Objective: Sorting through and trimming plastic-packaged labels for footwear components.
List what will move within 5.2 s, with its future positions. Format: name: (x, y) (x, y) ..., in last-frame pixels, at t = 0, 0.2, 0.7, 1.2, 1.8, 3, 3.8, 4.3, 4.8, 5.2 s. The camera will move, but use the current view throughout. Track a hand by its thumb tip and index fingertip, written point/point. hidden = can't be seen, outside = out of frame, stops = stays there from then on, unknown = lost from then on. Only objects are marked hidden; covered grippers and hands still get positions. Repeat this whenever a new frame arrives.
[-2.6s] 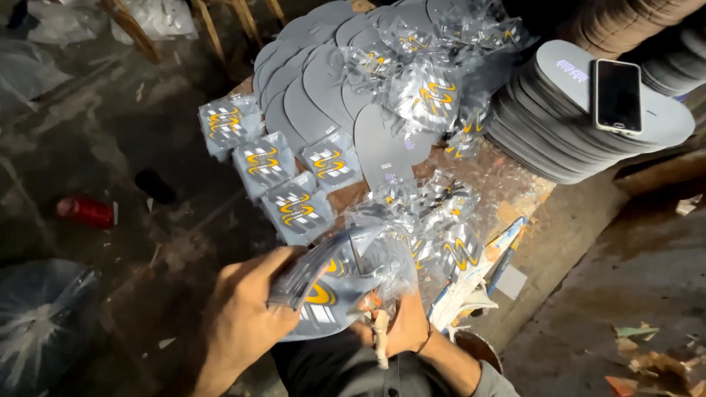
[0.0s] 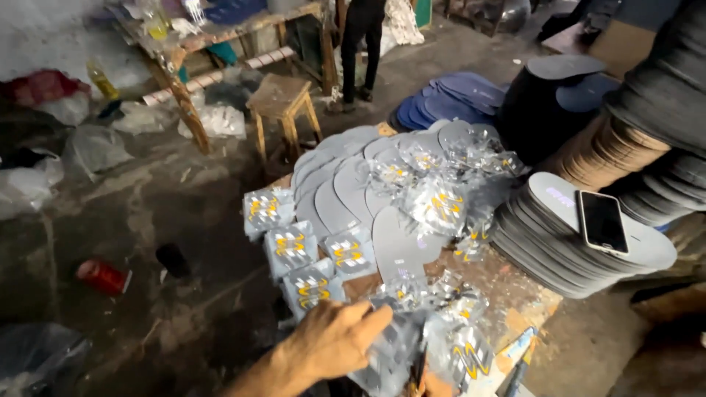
large scissors with cloth-wrapped handles: hidden hidden (460, 354) (424, 339) (386, 323) hidden (421, 396) (492, 364) (495, 325) (487, 309)
stack of plastic labels with yellow logos: (388, 347) (394, 350) (384, 279) (405, 234) (372, 254) (284, 351) (294, 298) (344, 257) (344, 248) (340, 246)
bunch of clear plastic labels with yellow logos: (452, 325) (452, 325) (452, 325) (452, 325) (452, 325) (452, 325) (452, 325) (452, 325) (452, 325) (426, 317)
left hand: (367, 345)/(384, 317) (372, 336)/(387, 317) (371, 275)/(373, 247) (379, 214)/(374, 197) (359, 234)/(353, 228) (273, 352)/(264, 320) (288, 293)/(288, 290) (342, 251)/(339, 250) (346, 248)/(320, 245) (398, 334)/(379, 304)

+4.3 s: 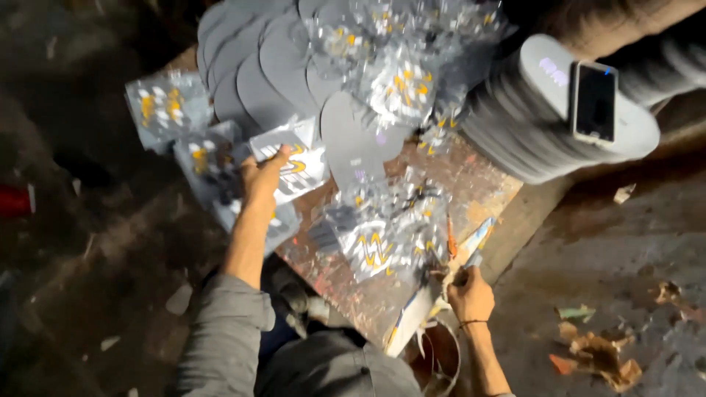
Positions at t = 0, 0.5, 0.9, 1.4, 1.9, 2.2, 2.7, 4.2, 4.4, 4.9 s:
large scissors with cloth-wrapped handles: (452, 256) (456, 212) stops
stack of plastic labels with yellow logos: (289, 161) (288, 144) (283, 148) stops
bunch of clear plastic labels with yellow logos: (386, 229) (386, 229) (390, 230) (367, 239) (366, 239) (371, 255) (304, 254) (258, 325) (265, 321) (241, 311)
left hand: (287, 148)/(284, 147) (293, 139)/(259, 137) (359, 236)/(337, 206) (356, 250)/(330, 218) (327, 299)/(309, 272) (336, 313)/(330, 280) (300, 265)/(301, 258) (200, 300)/(278, 264) (227, 299)/(289, 261) (185, 292)/(246, 263)
right hand: (450, 277)/(461, 275) (461, 229)/(469, 238) (411, 232)/(430, 211) (377, 243)/(402, 214) (394, 248)/(404, 242) (408, 248)/(412, 242) (363, 278)/(366, 265) (348, 304)/(346, 296) (310, 369)/(294, 342) (363, 290)/(369, 261)

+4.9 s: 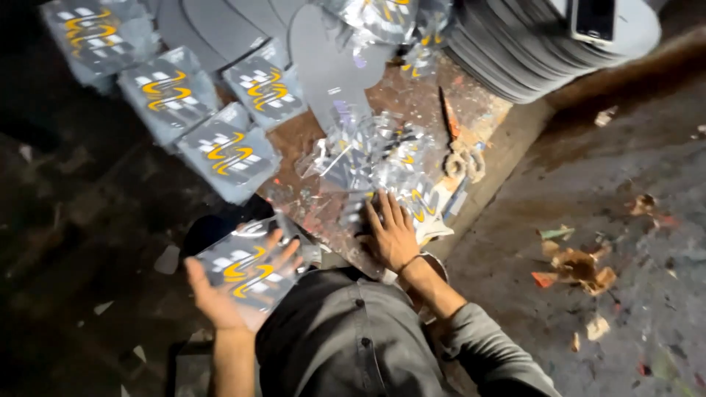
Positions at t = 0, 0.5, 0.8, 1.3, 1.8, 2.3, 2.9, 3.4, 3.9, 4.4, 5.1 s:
bunch of clear plastic labels with yellow logos: (252, 270) (299, 242) (301, 292) (266, 278) (294, 254) (291, 268) (277, 274) (275, 265) (299, 254) (283, 245) (263, 267)
left hand: (186, 259)/(245, 223) (288, 275)/(296, 223) (284, 305)/(311, 225) (230, 369)/(265, 298) (289, 261)/(289, 213) (265, 263)/(289, 213) (278, 298)/(289, 268) (285, 297)/(293, 270) (294, 256)/(294, 212) (246, 236)/(290, 199) (249, 273)/(265, 223)
right hand: (366, 236)/(370, 207) (316, 294)/(310, 263) (323, 257)/(319, 232) (385, 215)/(408, 193) (416, 235)/(418, 220) (317, 318)/(309, 258) (356, 264)/(350, 203) (404, 173)/(420, 158) (388, 198)/(378, 187) (313, 245)/(319, 193) (326, 254)/(337, 194)

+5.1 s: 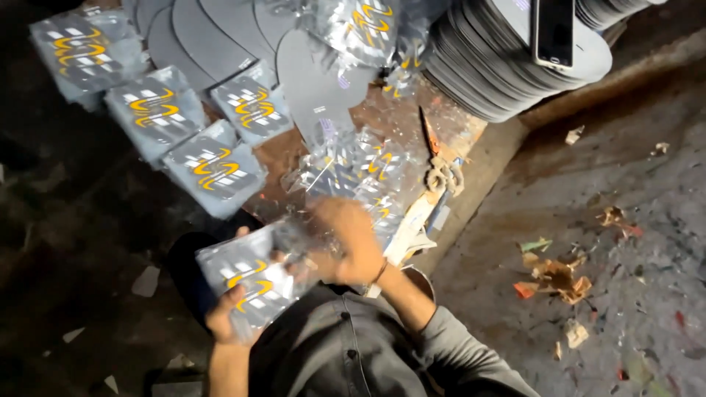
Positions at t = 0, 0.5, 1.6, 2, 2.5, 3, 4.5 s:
bunch of clear plastic labels with yellow logos: (252, 281) (271, 275) (284, 258) (261, 264) (279, 256) (287, 276) (259, 277)
left hand: (238, 287)/(253, 238) (262, 282)/(262, 233) (281, 272)/(277, 232) (251, 285)/(250, 226) (267, 280)/(274, 218) (255, 270)/(285, 232) (240, 278)/(249, 230)
right hand: (314, 266)/(324, 208) (409, 212)/(411, 194) (308, 299)/(306, 292) (388, 174)/(391, 168) (341, 259)/(339, 233) (328, 328)/(288, 228) (336, 227)/(322, 209)

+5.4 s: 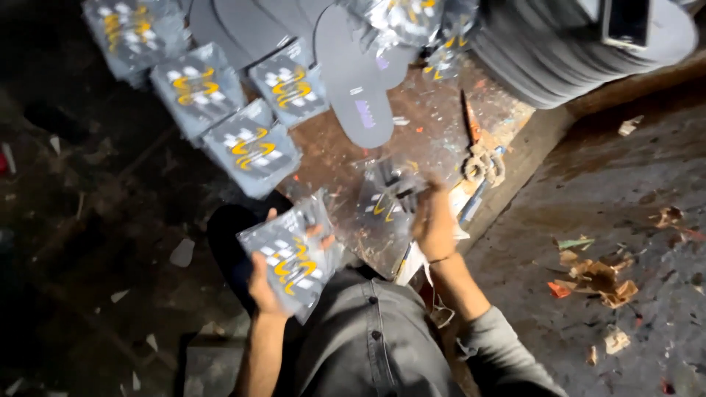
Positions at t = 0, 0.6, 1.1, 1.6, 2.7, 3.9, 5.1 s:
large scissors with cloth-wrapped handles: (477, 142) (477, 142) (477, 142) (477, 142) (477, 142) (464, 217) (342, 264)
bunch of clear plastic labels with yellow logos: (292, 259) (311, 266) (286, 259) (291, 255) (356, 231) (274, 178) (266, 253)
left hand: (252, 253)/(274, 206) (295, 268)/(304, 213) (267, 261)/(270, 209) (277, 252)/(274, 203) (353, 249)/(345, 226) (272, 180)/(265, 163) (272, 249)/(270, 229)
right hand: (422, 200)/(426, 179) (324, 313)/(321, 239) (380, 223)/(382, 198) (383, 215)/(382, 203) (380, 235)/(381, 224) (462, 217)/(441, 222) (334, 272)/(337, 254)

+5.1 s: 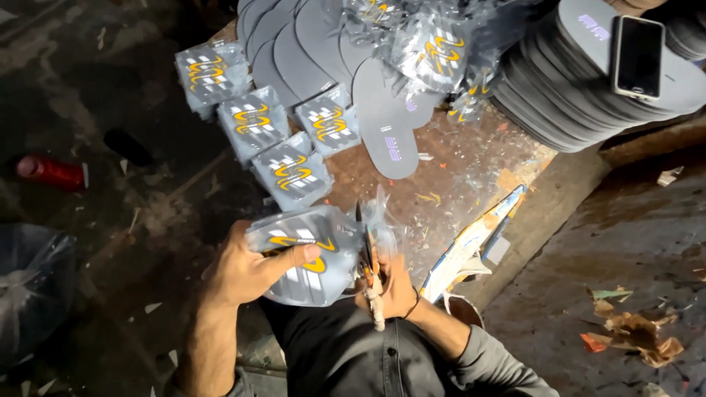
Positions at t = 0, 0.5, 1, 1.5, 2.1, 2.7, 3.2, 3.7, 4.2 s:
large scissors with cloth-wrapped handles: (371, 270) (370, 270) (368, 274) (364, 269) (405, 249) (342, 296) (360, 288) (356, 290) (346, 266)
bunch of clear plastic labels with yellow logos: (306, 256) (314, 258) (313, 259) (314, 259) (276, 228) (263, 240) (285, 264) (294, 264) (286, 264)
left hand: (311, 253)/(311, 236) (320, 254)/(320, 238) (315, 253)/(309, 245) (313, 253)/(306, 242) (272, 222)/(267, 208) (279, 241)/(274, 221) (293, 259)/(291, 244) (290, 258)/(274, 252) (269, 258)/(259, 251)
right hand: (360, 292)/(364, 275) (360, 290)/(367, 273) (361, 291)/(371, 278) (362, 287)/(372, 275) (382, 299)/(390, 270) (329, 352)/(327, 264) (348, 284)/(349, 271) (347, 289)/(342, 271) (344, 290)/(357, 281)

